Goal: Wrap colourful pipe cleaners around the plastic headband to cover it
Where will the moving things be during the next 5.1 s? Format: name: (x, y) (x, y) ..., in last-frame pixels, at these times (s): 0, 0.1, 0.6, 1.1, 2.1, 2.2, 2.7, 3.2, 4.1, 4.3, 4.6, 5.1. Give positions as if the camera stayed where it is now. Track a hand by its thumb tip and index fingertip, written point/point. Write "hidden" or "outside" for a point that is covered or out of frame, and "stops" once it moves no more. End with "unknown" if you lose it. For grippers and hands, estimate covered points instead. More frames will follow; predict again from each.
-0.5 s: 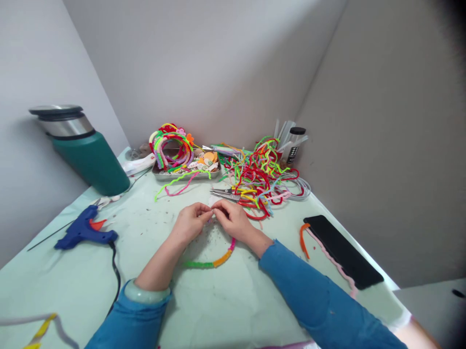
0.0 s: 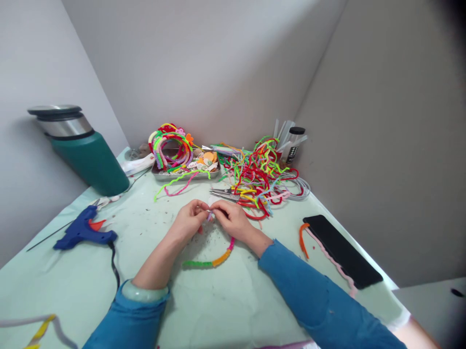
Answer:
left hand: (213, 212)/(210, 210) (214, 214)/(211, 210) (215, 213)/(212, 212) (213, 208)/(210, 213) (210, 206)/(208, 214) (211, 207)/(208, 213) (209, 210)/(215, 207) (209, 211)/(216, 210) (212, 210)/(212, 219) (214, 212)/(211, 221) (215, 211)/(210, 222) (215, 216)/(215, 218)
right hand: (217, 212)/(210, 211) (217, 211)/(210, 211) (217, 210)/(211, 211) (214, 216)/(210, 218) (214, 214)/(214, 221) (214, 214)/(214, 220) (215, 211)/(215, 215) stops

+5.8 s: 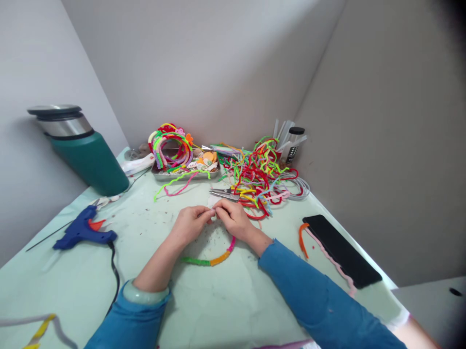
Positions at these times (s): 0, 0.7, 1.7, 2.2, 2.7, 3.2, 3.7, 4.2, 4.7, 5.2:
lavender pipe cleaner: (214, 215) (213, 219) (213, 211) (213, 211) (213, 211) (214, 211) (212, 209) (210, 207) (210, 210) (210, 206)
left hand: (214, 211)/(213, 221) (213, 209)/(212, 223) (208, 210)/(211, 209) (210, 211)/(214, 209) (209, 212)/(212, 210) (210, 212)/(213, 212) (208, 210)/(211, 210) (206, 209)/(207, 211) stops

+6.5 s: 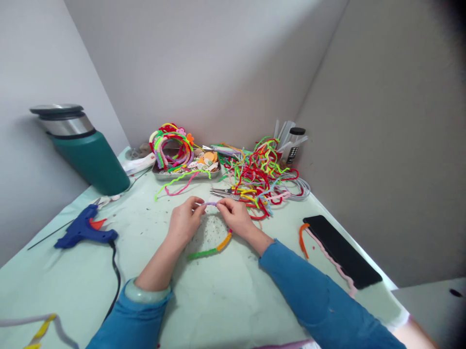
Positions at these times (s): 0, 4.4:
lavender pipe cleaner: (211, 204) (220, 217)
left hand: (205, 205)/(205, 204) (206, 215)/(209, 217)

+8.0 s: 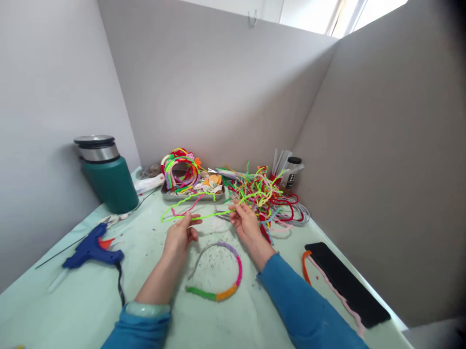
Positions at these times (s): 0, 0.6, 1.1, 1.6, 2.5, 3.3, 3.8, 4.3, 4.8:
neon green pipe cleaner: (215, 214) (209, 219) (209, 221) (209, 219) (172, 234) (171, 229) (175, 223) (161, 222) (178, 214)
neon green pipe cleaner: (188, 199) (188, 199) (188, 199) (188, 199) (188, 199) (188, 199) (188, 199) (188, 199) (234, 180)
left hand: (192, 212)/(199, 215) (173, 213)/(182, 212) (171, 212)/(171, 227) (186, 213)/(173, 203) (208, 227)/(211, 224) (208, 230)/(210, 230) (211, 228)/(213, 231) stops
right hand: (236, 205)/(236, 203) (241, 204)/(238, 209) (245, 203)/(242, 211) (245, 203)/(238, 205) (218, 220)/(213, 218) (215, 229)/(212, 230) (215, 223)/(216, 227) (220, 209)/(216, 209) (238, 185)/(235, 191)

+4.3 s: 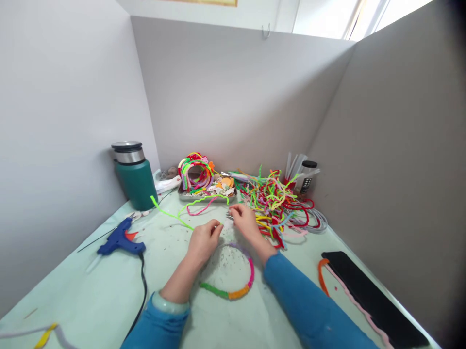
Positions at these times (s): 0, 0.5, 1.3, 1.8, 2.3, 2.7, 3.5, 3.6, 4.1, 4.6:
neon green pipe cleaner: (179, 219) (194, 213) (200, 208) (223, 207) (243, 204) (246, 199) (248, 197) (247, 190) (237, 204) (235, 205)
neon green pipe cleaner: (208, 199) (245, 183) hidden hidden hidden hidden hidden hidden hidden hidden
pink pipe cleaner: (202, 211) (202, 211) (215, 187) hidden hidden hidden hidden hidden hidden hidden
left hand: (222, 226)/(222, 231) (221, 226)/(223, 231) (220, 225)/(223, 227) (226, 226)/(231, 230) (219, 218)/(220, 217) (220, 229)/(222, 227) (231, 230)/(225, 241) (229, 228)/(224, 238) (223, 229)/(224, 233) (226, 229)/(225, 234)
right hand: (233, 210)/(229, 210) (251, 188)/(248, 193) (215, 189)/(210, 189) (227, 215)/(226, 226) (235, 211)/(234, 220) (235, 213)/(233, 221) (238, 211)/(235, 218) (234, 214)/(231, 221) (231, 216)/(230, 225) (229, 219)/(229, 226)

